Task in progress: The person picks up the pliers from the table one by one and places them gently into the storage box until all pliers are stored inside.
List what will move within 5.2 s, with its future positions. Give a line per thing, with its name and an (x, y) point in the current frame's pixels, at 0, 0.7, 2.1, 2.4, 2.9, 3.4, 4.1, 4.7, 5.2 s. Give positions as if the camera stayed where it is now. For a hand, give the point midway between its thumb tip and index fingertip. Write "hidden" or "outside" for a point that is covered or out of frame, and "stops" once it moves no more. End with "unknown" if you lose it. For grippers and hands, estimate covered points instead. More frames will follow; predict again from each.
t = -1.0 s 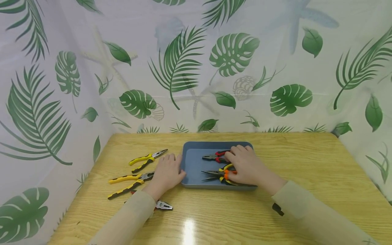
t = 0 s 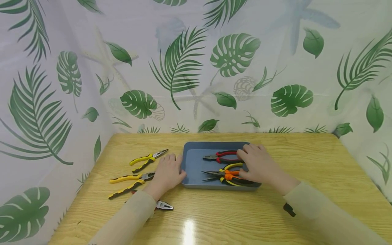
right hand: (243, 162) (252, 159) (258, 161) stops

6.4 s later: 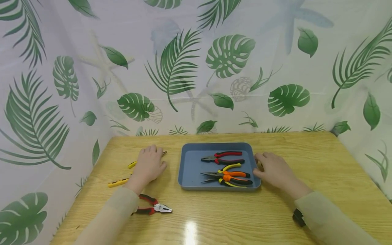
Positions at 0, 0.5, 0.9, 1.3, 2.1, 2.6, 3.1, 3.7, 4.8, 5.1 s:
yellow and black needle-nose pliers: (135, 163) (135, 163) (135, 163) (135, 163) (148, 161) (148, 162) (146, 163) (144, 162) (145, 159) (148, 157)
left hand: (172, 154) (166, 154) (161, 154) (159, 155) (156, 159) (158, 160) (159, 161) (158, 161) (161, 155) (164, 152)

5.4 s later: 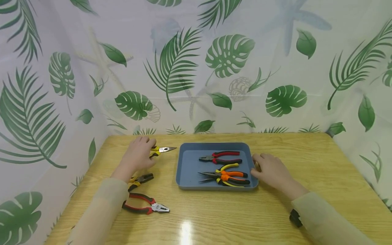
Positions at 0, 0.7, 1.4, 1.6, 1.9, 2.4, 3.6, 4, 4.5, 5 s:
yellow and black needle-nose pliers: (156, 151) (163, 147) (170, 146) (173, 147) (178, 148) (187, 147) (202, 149) (207, 151) (211, 154) (215, 156)
left hand: (164, 149) (169, 145) (176, 145) (178, 146) (183, 146) (191, 147) (205, 147) (209, 149) (213, 151) (219, 152)

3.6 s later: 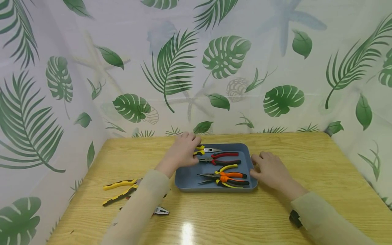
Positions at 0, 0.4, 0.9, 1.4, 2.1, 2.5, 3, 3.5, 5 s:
yellow and black needle-nose pliers: (201, 150) (205, 152) (209, 155) (214, 157) (213, 160) stops
left hand: (204, 148) (207, 150) (212, 152) (217, 153) (219, 152) (219, 152) (214, 152) (211, 153) (195, 154)

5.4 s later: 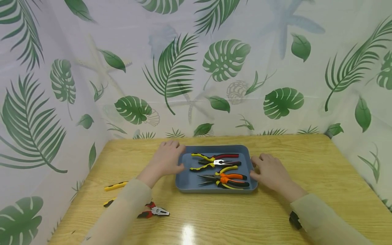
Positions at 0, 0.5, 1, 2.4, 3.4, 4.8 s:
yellow and black combination pliers: (121, 186) (121, 186) (121, 186) (121, 186) (121, 186) (135, 185)
left hand: (191, 156) (185, 156) (176, 156) (155, 164) (150, 175) (147, 183)

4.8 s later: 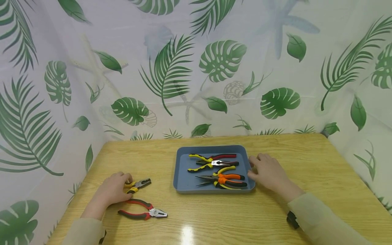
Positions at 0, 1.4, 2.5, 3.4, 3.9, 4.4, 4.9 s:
yellow and black combination pliers: (130, 187) (129, 185) (127, 186) (131, 177) (135, 175) (138, 173) (143, 166)
left hand: (144, 185) (142, 184) (139, 179) (144, 172) (148, 170) (151, 169) (155, 164)

